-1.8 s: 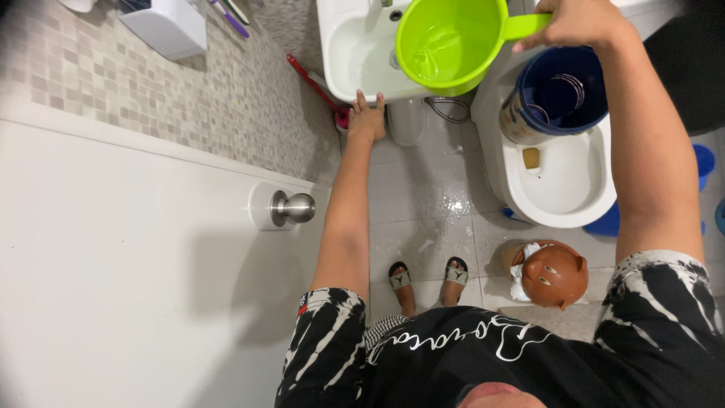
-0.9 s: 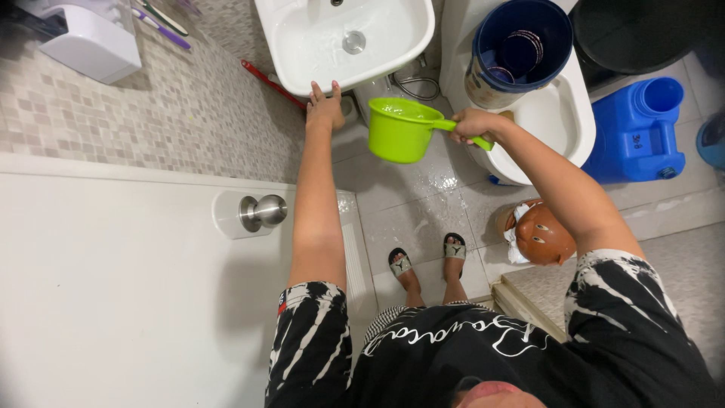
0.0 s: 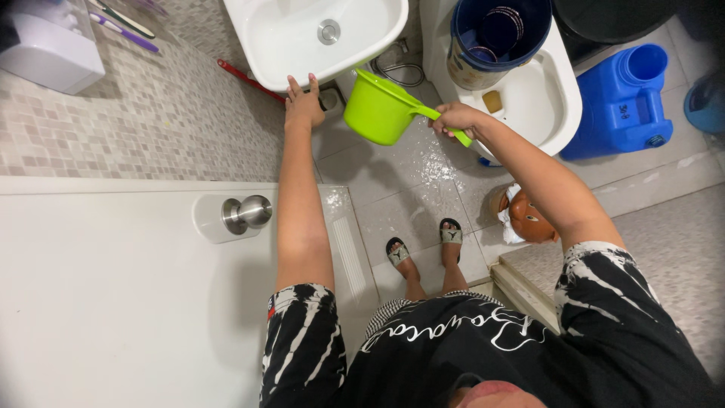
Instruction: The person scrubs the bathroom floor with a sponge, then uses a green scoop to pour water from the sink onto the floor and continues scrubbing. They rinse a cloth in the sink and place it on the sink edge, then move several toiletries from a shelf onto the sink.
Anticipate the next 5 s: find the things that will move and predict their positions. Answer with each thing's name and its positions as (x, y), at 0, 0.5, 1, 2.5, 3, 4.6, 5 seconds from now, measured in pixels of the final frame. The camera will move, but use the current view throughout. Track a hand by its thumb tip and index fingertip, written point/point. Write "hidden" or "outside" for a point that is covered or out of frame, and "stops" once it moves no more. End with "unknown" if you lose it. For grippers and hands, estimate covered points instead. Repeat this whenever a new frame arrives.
green plastic water scoop: (381, 109) (398, 104) (436, 55) (430, 7) (369, 15) hidden (310, 98)
left hand: (311, 112)/(310, 74) (329, 125)/(316, 106) (384, 98)/(389, 98) (412, 69)/(413, 70) (339, 119)/(344, 102) (324, 170)/(326, 169) (298, 136)/(305, 138)
right hand: (438, 133)/(431, 126) (445, 129)/(448, 120) (472, 115)/(478, 100) (478, 93)/(481, 74) (424, 50)/(430, 29) unknown

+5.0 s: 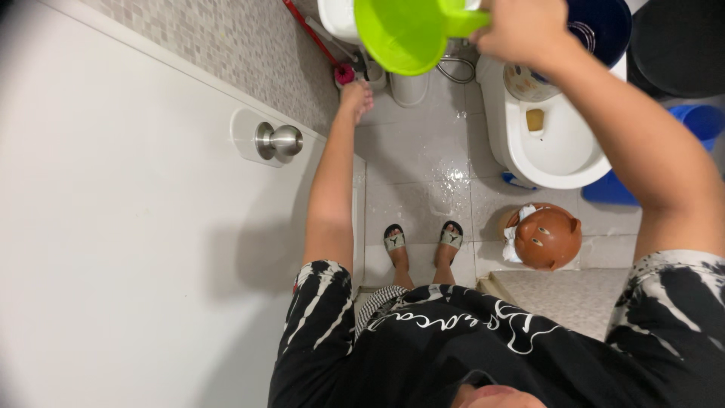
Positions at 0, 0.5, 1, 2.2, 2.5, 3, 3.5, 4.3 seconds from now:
green plastic water scoop: (402, 31) (380, 41) (449, 27) (570, 78) (545, 113) (515, 121) (482, 118) (478, 121)
blue and white scrub brush: (513, 179) (513, 179) (513, 179) (513, 179) (513, 179) (513, 179) (513, 179) (521, 197)
left hand: (367, 75)/(372, 80) (381, 75)/(383, 71) (439, 71)/(441, 70) (524, 183)/(544, 167) (517, 182)/(545, 174) (509, 163)/(510, 162) (483, 148)/(484, 147) (466, 150)/(469, 148)
right hand: (478, 39)/(489, 15) (450, 86)/(453, 74) (533, 91)/(538, 85) (574, 162)/(564, 173) (534, 183)/(523, 184) (512, 187)/(508, 188) (518, 203)/(518, 198) (524, 210)/(537, 202)

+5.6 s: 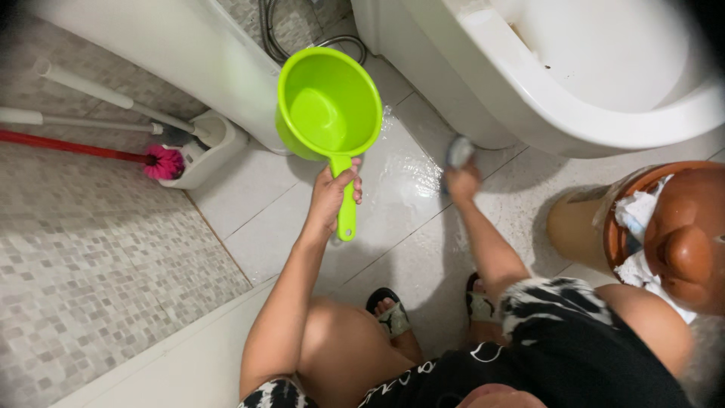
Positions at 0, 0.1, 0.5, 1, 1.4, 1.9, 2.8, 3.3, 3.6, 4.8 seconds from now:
green plastic water scoop: (328, 104) (336, 103) (342, 94) (327, 94) (347, 100) (370, 98) (361, 97) (327, 103) (345, 100) (395, 99)
blue and white scrub brush: (458, 156) (495, 168) (415, 168) (379, 127) (461, 148) (491, 164) (516, 162) (370, 191) (494, 165) hidden
left hand: (354, 169)/(358, 161) (359, 168)/(364, 160) (364, 163)/(369, 155) (351, 161)/(356, 154) (366, 167)/(371, 159) (386, 171)/(390, 164) (377, 171)/(380, 164) (353, 175)/(355, 170) (367, 173)/(368, 168) (416, 164)/(414, 169)
right hand: (446, 165)/(475, 146) (482, 174)/(511, 161) (410, 186)/(424, 169) (371, 141)/(382, 123) (450, 160)/(473, 141) (475, 177)/(503, 164) (499, 174)/(529, 161) (375, 206)/(380, 182) (486, 179)/(505, 157) (419, 157)/(425, 162)

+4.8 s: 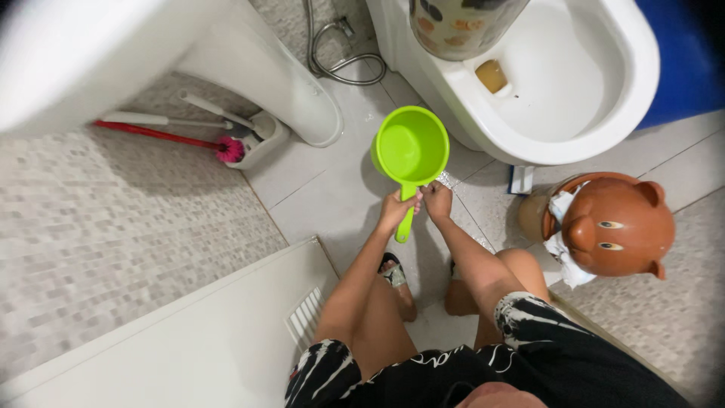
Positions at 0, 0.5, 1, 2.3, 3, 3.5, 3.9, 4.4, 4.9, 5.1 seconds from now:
green plastic water scoop: (410, 146) (412, 87) outside outside outside hidden hidden hidden hidden hidden
left hand: (421, 194)/(419, 195) (433, 157)/(431, 153) (336, 60)/(353, 45) (266, 138)/(285, 149) (183, 78)/(218, 77) (42, 45)/(80, 42) (160, 11)/(164, 16) (255, 39)/(273, 33) (306, 157)/(292, 161) (303, 175)/(302, 160)
right hand: (424, 184)/(428, 188) (445, 152)/(425, 162) outside outside unknown

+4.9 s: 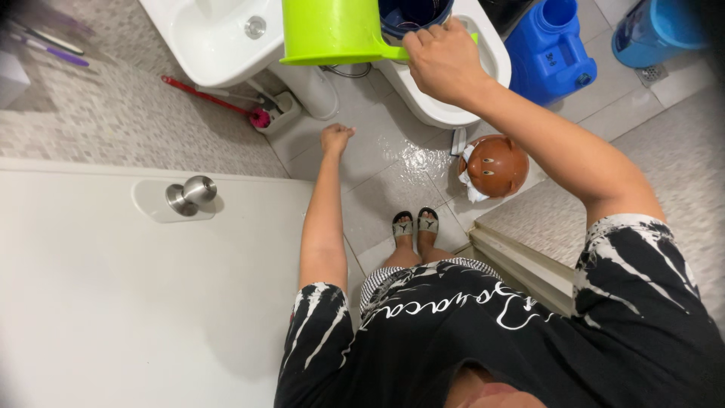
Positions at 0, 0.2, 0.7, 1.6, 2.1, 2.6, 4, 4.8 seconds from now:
green plastic water scoop: (331, 28) (354, 36) (424, 49) (460, 87) (581, 100) (599, 132) (571, 123) (548, 101)
brown bear-shaped trash bin: (495, 165) (495, 165) (495, 165) (495, 165) (495, 165) (495, 165) (474, 151) (382, 126)
left hand: (354, 130)/(347, 132) (351, 140)/(349, 134) (370, 141)/(367, 132) (461, 168)/(474, 151) (457, 159)/(461, 156) (470, 134)/(471, 143) (420, 146)/(437, 163) (344, 167)/(367, 164)
right hand: (414, 60)/(421, 53) (426, 79)/(437, 64) (482, 103)/(495, 88) (479, 141)/(490, 141) (553, 162)/(564, 166) (548, 171)/(555, 175) (529, 163)/(536, 163) (511, 149)/(519, 147)

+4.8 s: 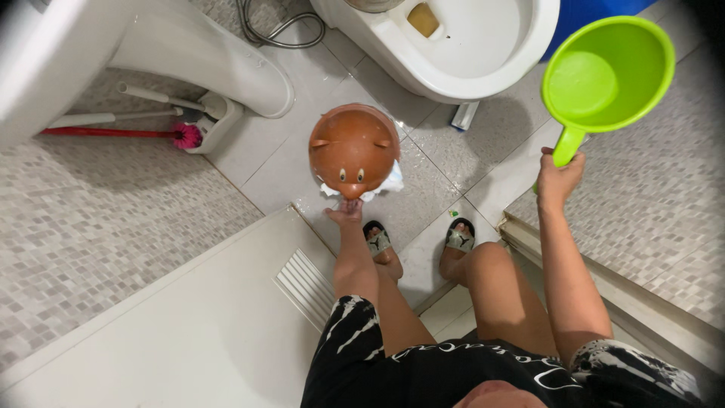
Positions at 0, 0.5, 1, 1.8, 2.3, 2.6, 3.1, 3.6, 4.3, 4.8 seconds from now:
green plastic water scoop: (606, 75) (609, 71) (575, 64) (591, 45) (622, 8) outside outside outside outside outside
brown bear-shaped trash bin: (353, 151) (304, 156) (276, 172) (205, 153) (184, 175) stops
left hand: (318, 207)/(347, 191) (286, 215)/(310, 192) (301, 227)/(306, 202) (237, 218)/(253, 198) (287, 187)/(307, 169) (309, 167)/(341, 141) (288, 192)/(322, 165) (250, 166)/(291, 146) (259, 138)/(287, 119) (222, 61)/(194, 22)
right hand: (549, 157)/(562, 152) (548, 156)/(562, 151) (529, 151)/(542, 146) (542, 143)/(555, 135) (553, 132)/(574, 127) (611, 117)/(642, 108) (614, 103)/(653, 66) outside outside unknown

